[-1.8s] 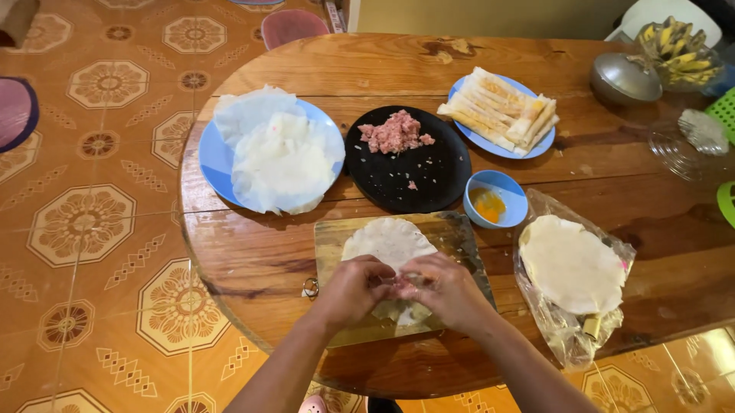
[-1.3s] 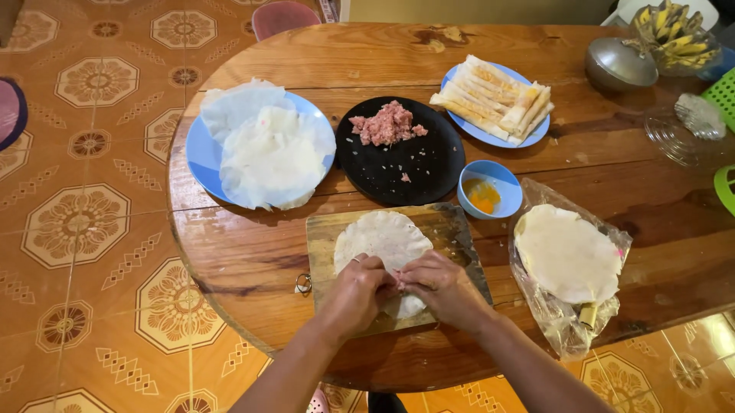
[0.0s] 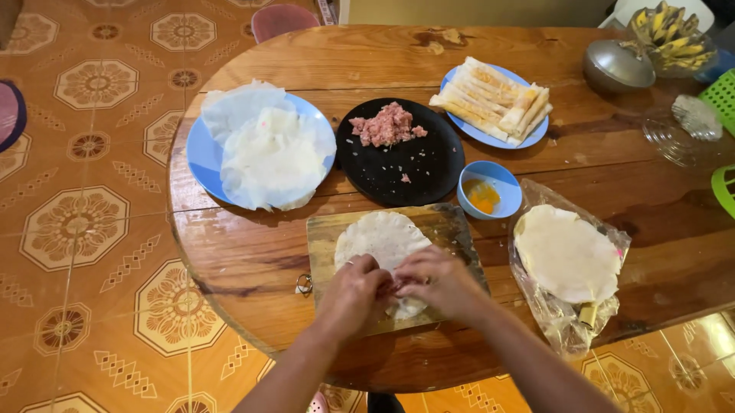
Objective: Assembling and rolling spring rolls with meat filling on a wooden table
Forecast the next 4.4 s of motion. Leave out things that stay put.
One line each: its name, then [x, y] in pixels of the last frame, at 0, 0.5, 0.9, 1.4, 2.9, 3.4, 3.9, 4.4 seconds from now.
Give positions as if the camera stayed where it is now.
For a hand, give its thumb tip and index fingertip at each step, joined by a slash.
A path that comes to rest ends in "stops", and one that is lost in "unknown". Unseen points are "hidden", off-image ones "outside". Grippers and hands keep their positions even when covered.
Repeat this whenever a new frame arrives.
spring roll wrapper with meat filling: [384, 252] [384, 252] [384, 252] [385, 258] [386, 250] [388, 247] [389, 242] [387, 238]
left hand: [395, 294]/[392, 282] [388, 292]/[383, 282] [380, 297]/[376, 289] [396, 331]/[389, 286] [383, 273]/[381, 272] [389, 275]/[381, 275] [385, 273]/[384, 259] [384, 264]/[377, 253]
right hand: [401, 290]/[393, 279] [399, 292]/[391, 278] [409, 288]/[399, 276] [418, 300]/[413, 293] [397, 273]/[396, 272] [397, 281]/[398, 270] [399, 258]/[398, 255] [394, 255]/[397, 252]

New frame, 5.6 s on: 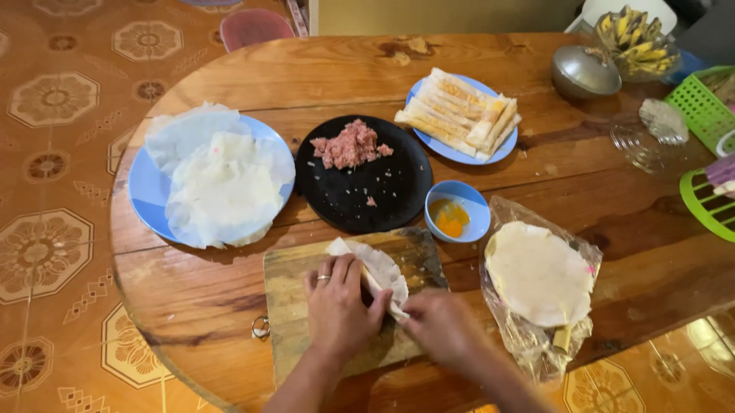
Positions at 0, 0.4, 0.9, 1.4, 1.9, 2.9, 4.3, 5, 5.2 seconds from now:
spring roll wrapper with meat filling: [374, 279] [375, 274] [374, 277] [372, 277] [369, 276] [378, 268] [390, 253] [377, 254] [364, 239]
left hand: [388, 294]/[362, 266] [388, 290]/[363, 260] [390, 298]/[357, 256] [395, 296]/[352, 253] [389, 297]/[352, 253] [366, 260]/[377, 263] [395, 262]/[395, 255] [374, 246]/[382, 249] [365, 237]/[366, 243]
right hand: [401, 323]/[402, 323] [443, 215]/[442, 216] [414, 247]/[407, 251] [406, 316]/[389, 283] [396, 311]/[377, 275] [387, 283]/[390, 276] [392, 229]/[396, 220] [386, 243]/[376, 223] [357, 327]/[360, 276]

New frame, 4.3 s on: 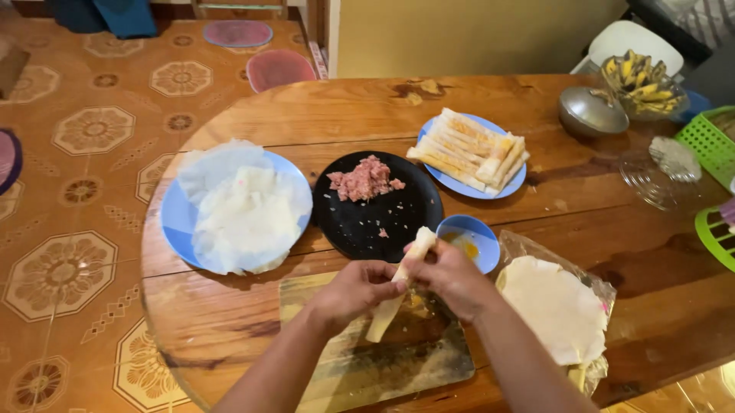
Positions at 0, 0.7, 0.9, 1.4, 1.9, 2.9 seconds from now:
spring roll wrapper with meat filling: [400, 285] [387, 286] [375, 271] [402, 294] [467, 206] [481, 158]
left hand: [404, 294]/[405, 287] [385, 278]/[392, 280] [376, 268]/[377, 274] [403, 285]/[406, 286] [463, 227]/[463, 220] [473, 161]/[472, 167]
right hand: [402, 262]/[407, 252] [396, 276]/[386, 255] [367, 357]/[371, 307] [422, 231]/[415, 231] [478, 183]/[476, 178] [494, 139]/[499, 135]

